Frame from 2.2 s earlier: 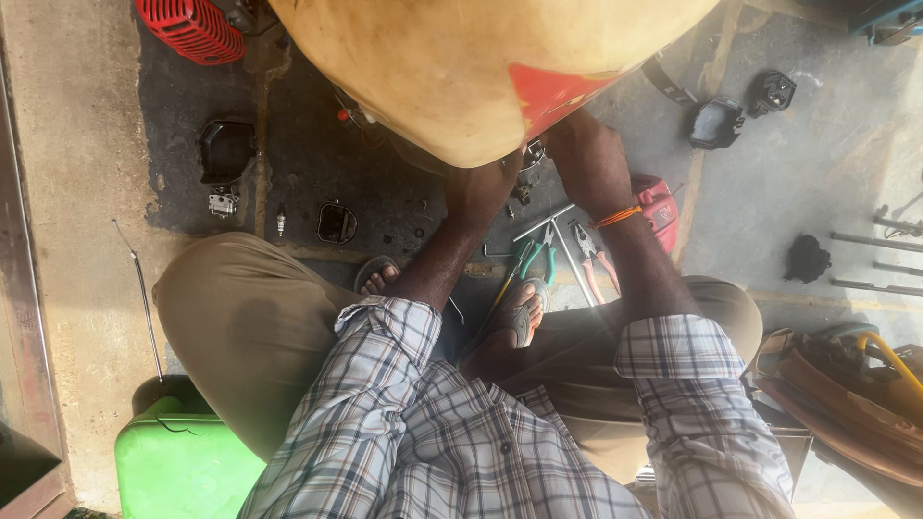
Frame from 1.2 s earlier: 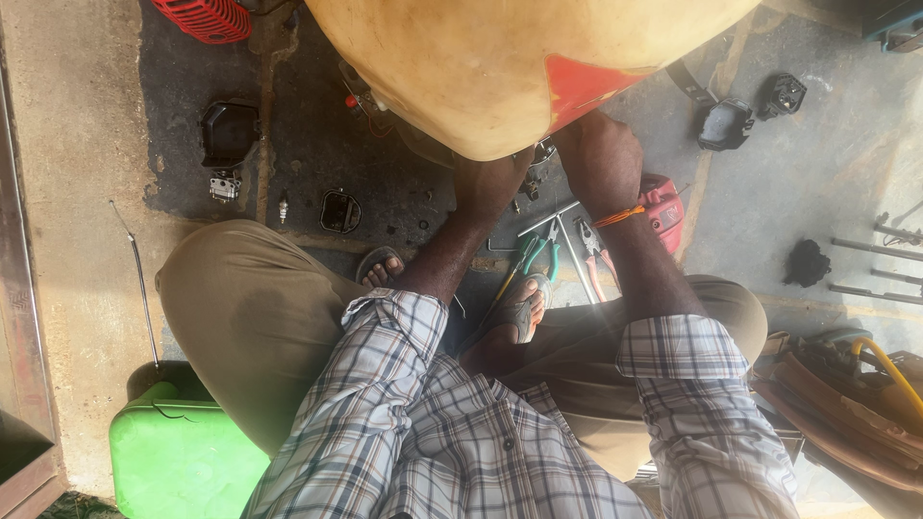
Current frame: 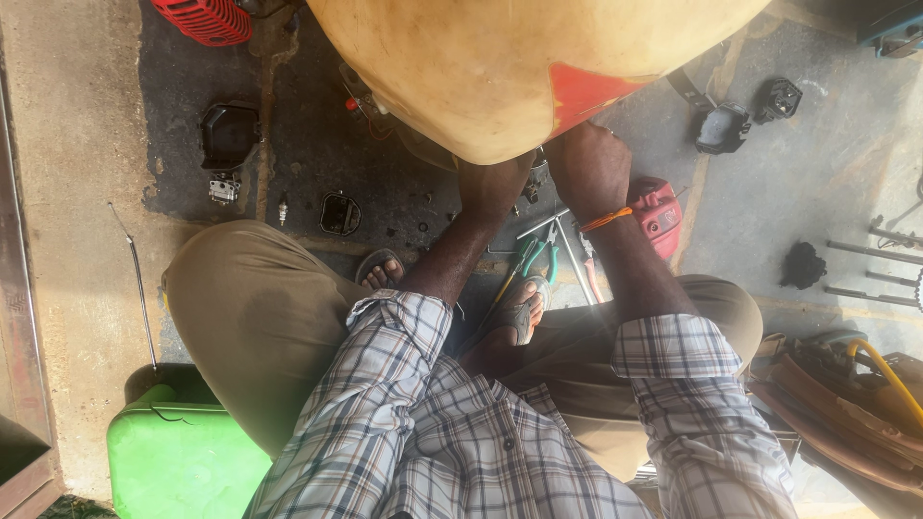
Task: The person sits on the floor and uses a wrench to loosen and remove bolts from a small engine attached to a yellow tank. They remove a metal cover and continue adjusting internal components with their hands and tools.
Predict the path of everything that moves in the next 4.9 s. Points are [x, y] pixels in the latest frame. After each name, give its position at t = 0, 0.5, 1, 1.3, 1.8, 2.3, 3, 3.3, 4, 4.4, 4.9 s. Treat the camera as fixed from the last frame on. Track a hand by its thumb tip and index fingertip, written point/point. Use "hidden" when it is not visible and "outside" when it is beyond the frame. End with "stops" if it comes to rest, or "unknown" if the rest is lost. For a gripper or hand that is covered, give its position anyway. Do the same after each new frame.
right hand: [551, 133]/[564, 144] [556, 142]/[566, 153] [571, 122]/[594, 141] [581, 125]/[603, 144] [584, 124]/[600, 140] [578, 122]/[592, 137] [555, 123]/[571, 126] [553, 126]/[568, 135] [554, 127]/[565, 142] [554, 125]/[566, 140] [551, 137]/[563, 130]

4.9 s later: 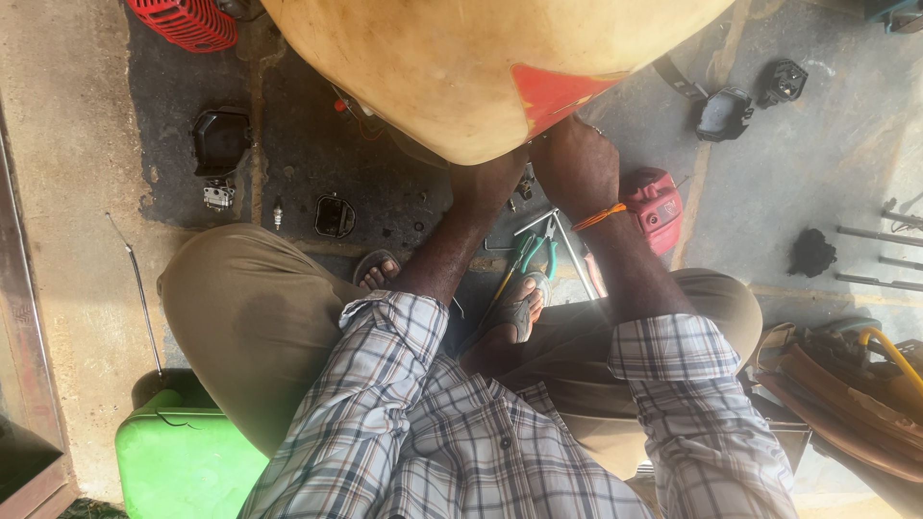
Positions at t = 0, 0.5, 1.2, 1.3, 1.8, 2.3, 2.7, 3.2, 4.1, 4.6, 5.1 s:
right hand: [537, 136]/[550, 128] [534, 129]/[556, 145] [544, 128]/[555, 133] [540, 125]/[556, 138] [533, 135]/[554, 136] [538, 126]/[553, 135] [560, 122]/[574, 105] [569, 124]/[581, 119] [537, 122]/[554, 131] [539, 129]/[557, 146] [540, 133]/[550, 142]

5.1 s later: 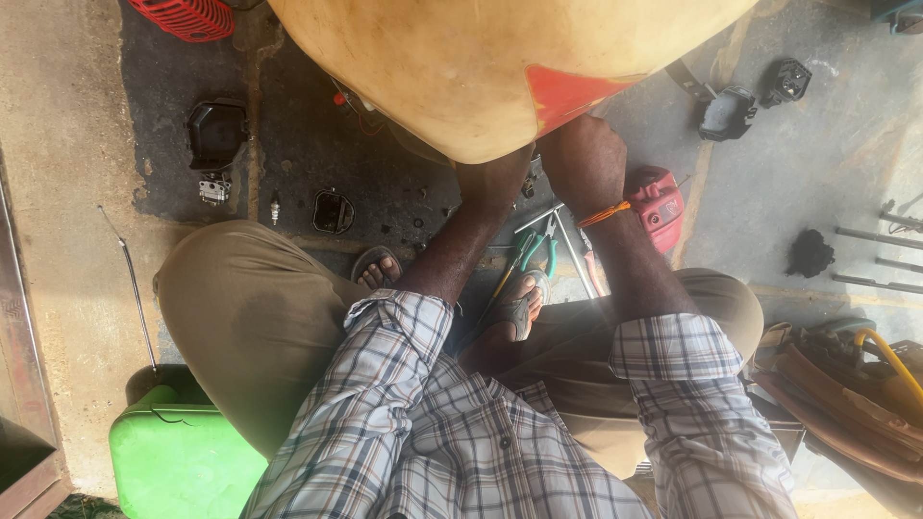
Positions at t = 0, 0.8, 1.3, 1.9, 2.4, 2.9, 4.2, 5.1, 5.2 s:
left hand: [516, 122]/[510, 126] [535, 120]/[510, 117] [518, 125]/[506, 124] [513, 120]/[502, 125] [515, 119]/[503, 121] [519, 117]/[506, 121] [525, 121]/[512, 120] [506, 127]/[501, 131] [510, 124]/[503, 127]
right hand: [548, 130]/[557, 139] [541, 121]/[567, 121] [555, 118]/[574, 101] [559, 123]/[575, 104] [552, 124]/[568, 104] [551, 119]/[565, 101] [541, 119]/[555, 133] stops

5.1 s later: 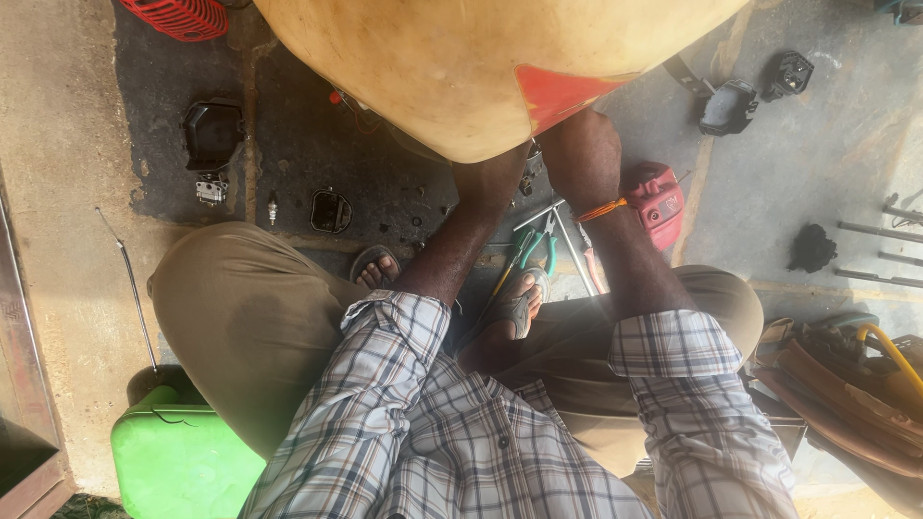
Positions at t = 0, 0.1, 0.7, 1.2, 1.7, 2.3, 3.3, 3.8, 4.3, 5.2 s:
silver metal wrench: [459, 304] [459, 304] [459, 304] [459, 304] [459, 304] [459, 304] [459, 304] [459, 304] [459, 304] [496, 227]
left hand: [506, 126]/[501, 130] [509, 123]/[503, 126] [517, 121]/[506, 125] [524, 125]/[510, 121] [519, 124]/[503, 118] [518, 125]/[502, 119] [521, 125]/[499, 111] [520, 125]/[500, 112] [509, 221]/[476, 188] [421, 209]/[405, 193]
right hand: [545, 126]/[552, 127] [546, 125]/[554, 125] [545, 120]/[553, 130] [548, 113]/[558, 121] [556, 117]/[570, 104] [557, 114]/[571, 97] [578, 115]/[590, 111] [605, 159]/[611, 164] [485, 245]/[489, 235] [508, 230]/[501, 234]

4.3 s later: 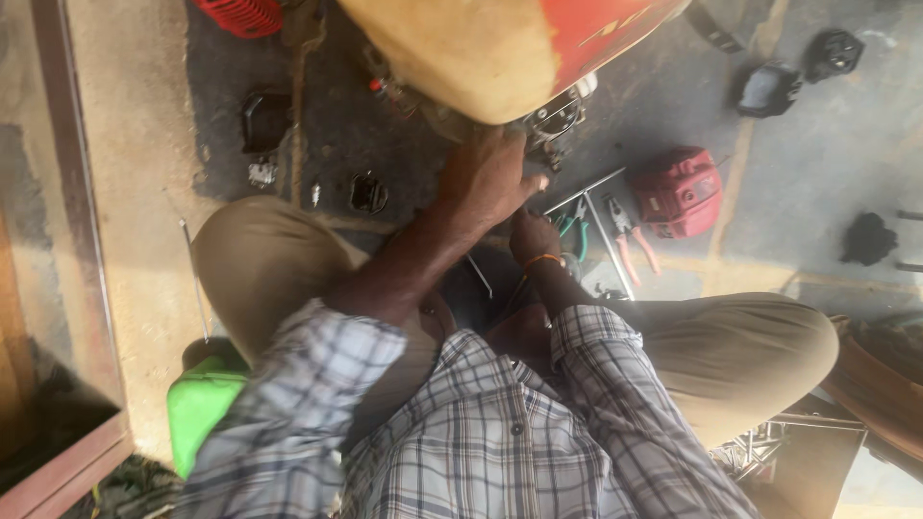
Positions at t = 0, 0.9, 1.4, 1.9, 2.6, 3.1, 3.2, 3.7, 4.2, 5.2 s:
silver metal wrench: [475, 267] [523, 189] [558, 133] [553, 136] [555, 134] [548, 130] [548, 126] [546, 132] [583, 107] [555, 122]
left hand: [542, 183]/[512, 151] [458, 172]/[443, 157] [453, 171]/[438, 153] [470, 172]/[449, 152] [485, 157]/[456, 124] [529, 133]/[500, 105] [528, 134]/[503, 109] [531, 136]/[502, 113] stops
right hand: [515, 227]/[520, 218] [540, 201]/[534, 206] [567, 140]/[560, 159] [563, 141]/[556, 164] [564, 137]/[558, 163] [561, 138]/[551, 166] [557, 139]/[546, 164] [552, 143]/[536, 163] [597, 121]/[593, 152] [570, 128]/[557, 159]

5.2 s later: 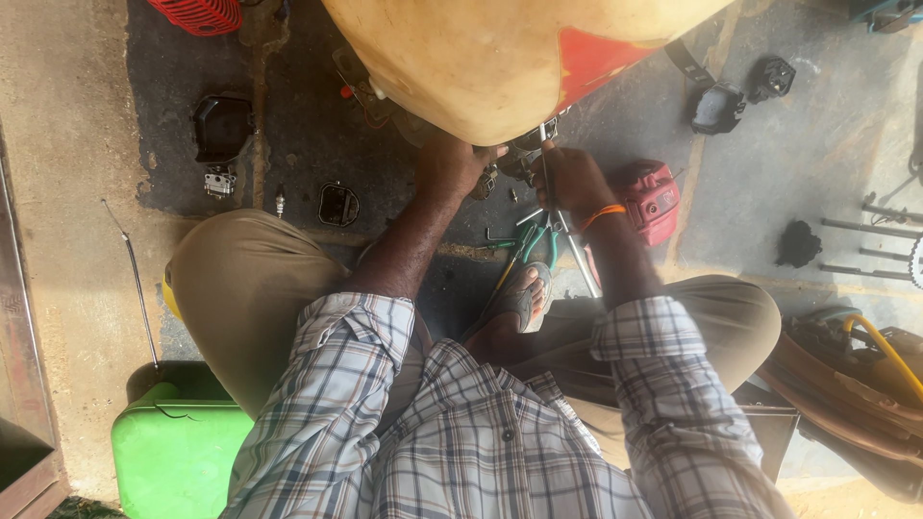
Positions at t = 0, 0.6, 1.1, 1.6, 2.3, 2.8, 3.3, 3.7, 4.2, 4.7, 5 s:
silver metal wrench: [544, 140] [532, 143] [546, 140] [545, 138] [535, 141] [592, 154] [480, 268] [461, 258] stops
left hand: [504, 152]/[476, 131] [498, 151]/[479, 124] [500, 151]/[473, 118] [499, 149]/[475, 124] [498, 152]/[476, 123] [503, 155]/[468, 131] [444, 196]/[408, 205] [424, 187]/[393, 171] [428, 180]/[394, 176] [436, 181]/[408, 178] [438, 179]/[411, 174]
right hand: [548, 141]/[536, 171] [533, 144]/[514, 156] [551, 143]/[541, 165] [550, 141]/[543, 165] [536, 141]/[524, 159] [588, 165]/[568, 181] [480, 288]/[482, 281] [567, 121]/[569, 114] [548, 110]/[563, 100] [545, 107]/[556, 101] [542, 110]/[554, 94]

